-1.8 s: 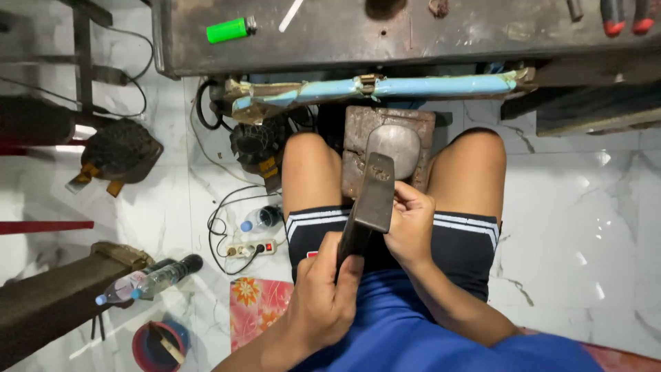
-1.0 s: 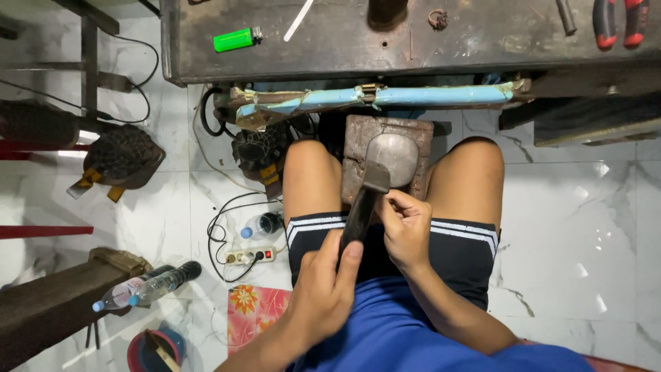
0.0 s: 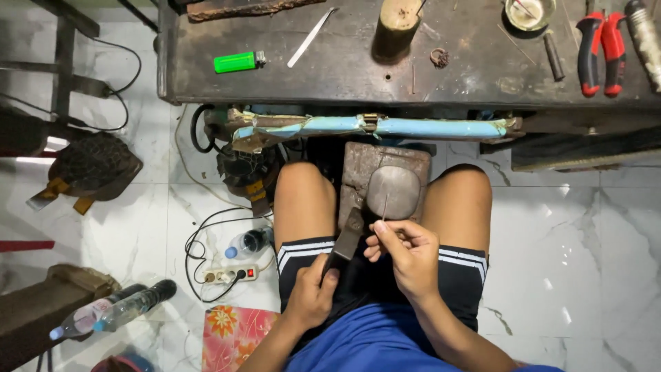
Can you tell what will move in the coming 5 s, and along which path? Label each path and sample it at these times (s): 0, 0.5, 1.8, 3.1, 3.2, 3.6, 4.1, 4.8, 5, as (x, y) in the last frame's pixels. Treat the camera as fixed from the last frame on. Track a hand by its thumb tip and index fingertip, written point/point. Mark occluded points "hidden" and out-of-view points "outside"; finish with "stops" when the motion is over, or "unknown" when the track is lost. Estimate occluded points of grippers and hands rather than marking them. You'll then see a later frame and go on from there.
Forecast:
hammer with black handle: (343, 248) (344, 248) (334, 237) (333, 222) stops
thin copper wire piece: (385, 208) (391, 207) (385, 216) hidden hidden hidden hidden (401, 219) (377, 224)
steel anvil on wooden block: (388, 189) (388, 189) (388, 189) (365, 195) (369, 196) (374, 195) (376, 196) (359, 196) (364, 201)
left hand: (335, 270)/(335, 275) (334, 267)/(337, 267) (351, 253)/(324, 194) (308, 148)/(334, 142) (315, 141)/(335, 150) (322, 138)/(339, 141) (335, 137)/(338, 145) (309, 164)/(326, 163) (309, 157)/(328, 167)
right hand: (378, 227)/(373, 228) (389, 226)/(382, 229) (386, 228)/(402, 237) (410, 157)/(407, 160) (413, 156)/(409, 158) (418, 155)/(413, 157) (424, 156)/(419, 156) (404, 237)/(413, 219) (383, 239)/(389, 224)

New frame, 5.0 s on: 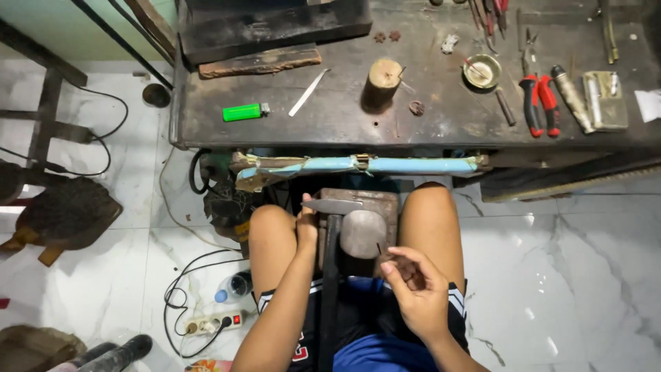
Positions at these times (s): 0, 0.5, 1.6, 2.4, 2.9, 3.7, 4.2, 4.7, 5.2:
thin copper wire piece: (380, 251) (381, 237) (377, 245) (390, 261) (407, 183) (403, 162) (400, 194) (379, 232) (365, 258)
left hand: (306, 194)/(322, 203) (305, 193)/(322, 203) (298, 227)/(309, 213) (381, 262)/(381, 258) (391, 186)/(387, 175) (381, 153)/(382, 148) (384, 200)/(384, 195) (338, 279)/(330, 264) (325, 282)/(349, 287)
right hand: (387, 265)/(391, 251) (379, 255)/(382, 243) (373, 267)/(387, 246) (406, 264)/(409, 256) (422, 189)/(429, 185) (420, 171)/(423, 167) (411, 198)/(416, 184) (394, 253)/(391, 246) (366, 271)/(367, 267)

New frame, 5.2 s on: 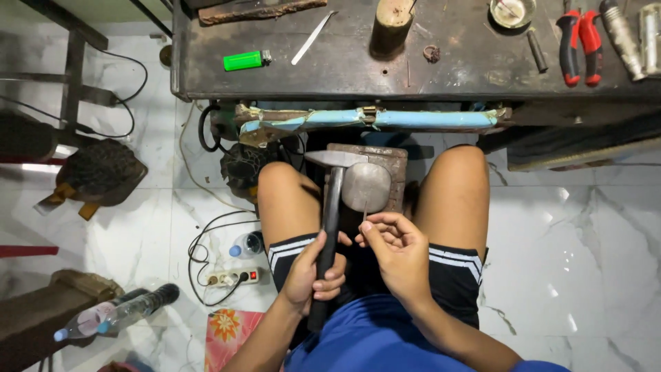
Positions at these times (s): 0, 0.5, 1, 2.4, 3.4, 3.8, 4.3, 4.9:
hammer with black handle: (329, 222) (337, 247) (342, 248) (340, 266) (336, 200) (334, 185) stops
thin copper wire piece: (365, 213) hidden hidden hidden (405, 106) (393, 54) (404, 49) (401, 50)
left hand: (325, 236)/(349, 242) (326, 307)/(318, 275) (334, 307)/(325, 273) (331, 316)/(319, 278) (320, 212)/(355, 242) (322, 107)/(322, 84) (386, 37)/(386, 40) (378, 28)/(380, 33)
right hand: (365, 225)/(366, 222) (359, 221)/(362, 224) (357, 223)/(363, 226) (358, 222)/(364, 225) (416, 124)/(411, 116) (408, 62)/(400, 62) (427, 57)/(424, 53) (424, 66)/(429, 62)

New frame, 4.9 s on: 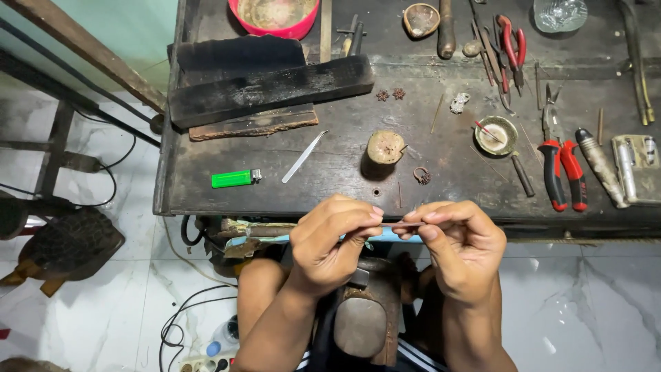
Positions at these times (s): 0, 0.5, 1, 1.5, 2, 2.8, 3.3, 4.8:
thin copper wire piece: (401, 224) (388, 222) (389, 223) (390, 222) (388, 224) (391, 222) (423, 228) (581, 277)
left hand: (379, 221)/(381, 223) (362, 218)/(366, 223) (362, 217)/(367, 222) (362, 216)/(368, 219) (359, 219)/(365, 218) (363, 215)/(364, 224) (370, 218)/(372, 221) (284, 213)/(279, 230)
right hand: (423, 228)/(428, 223) (415, 227)/(420, 223) (416, 226)/(421, 224) (417, 226)/(422, 225) (416, 230)/(421, 227) (417, 223)/(419, 219) (442, 218)/(449, 211) (590, 298)/(592, 282)

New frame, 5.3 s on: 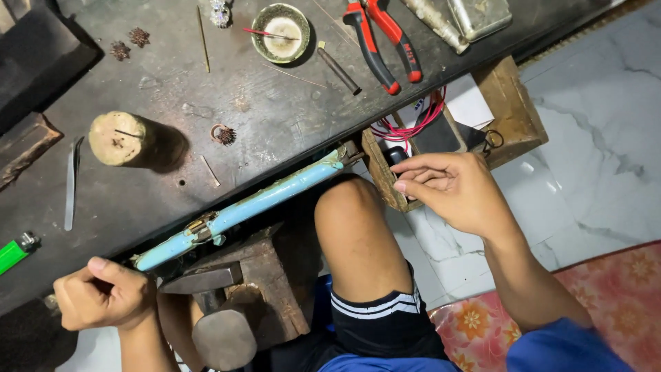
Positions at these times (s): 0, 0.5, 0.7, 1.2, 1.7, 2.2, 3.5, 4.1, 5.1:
hammer with black handle: (209, 301) (209, 301) (209, 301) (209, 301) (209, 301) (209, 301) (209, 301) outside outside
wooden drawer: (454, 134) (452, 135) (451, 136) (450, 137) (450, 136) (448, 137) (424, 118) stops
left hand: (88, 262)/(103, 278) (87, 262)/(103, 277) (89, 262)/(105, 280) (89, 263)/(104, 278) (90, 263)/(105, 278) (90, 263)/(105, 278) outside/(235, 367) outside/(264, 365) outside/(176, 365)
right hand: (397, 186)/(393, 172) (394, 187)/(394, 171) (396, 188)/(394, 172) (399, 188)/(395, 173) (398, 188)/(395, 174) (395, 189)/(394, 176) (406, 145)/(407, 142) outside/(265, 351) outside/(263, 364)

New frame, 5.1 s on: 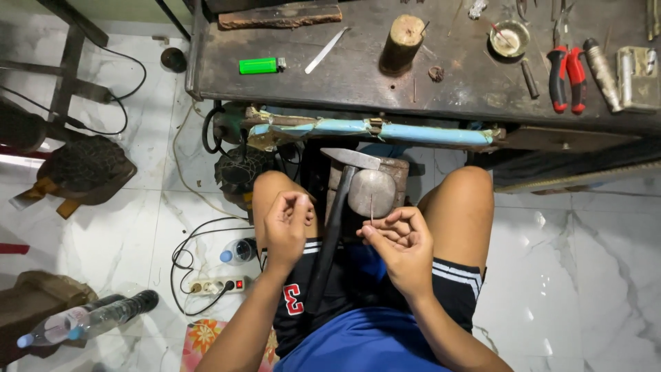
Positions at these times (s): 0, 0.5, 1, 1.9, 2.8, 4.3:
hammer with black handle: (333, 222) (333, 222) (333, 222) (333, 222) (333, 222) (328, 250)
thin copper wire piece: (372, 210) (366, 217) (328, 107) outside outside hidden
thin copper wire piece: (415, 89) (415, 89) hidden hidden hidden (367, 214)
left hand: (303, 197)/(308, 198) (353, 210)/(366, 200) (296, 42)/(298, 45) outside (298, 130)/(297, 119) (329, 300)/(321, 270)
right hand: (368, 228)/(389, 221) (376, 235)/(393, 232) (429, 149)/(434, 159) (425, 141)/(417, 156) (414, 114)/(415, 103) (370, 230)/(383, 234)

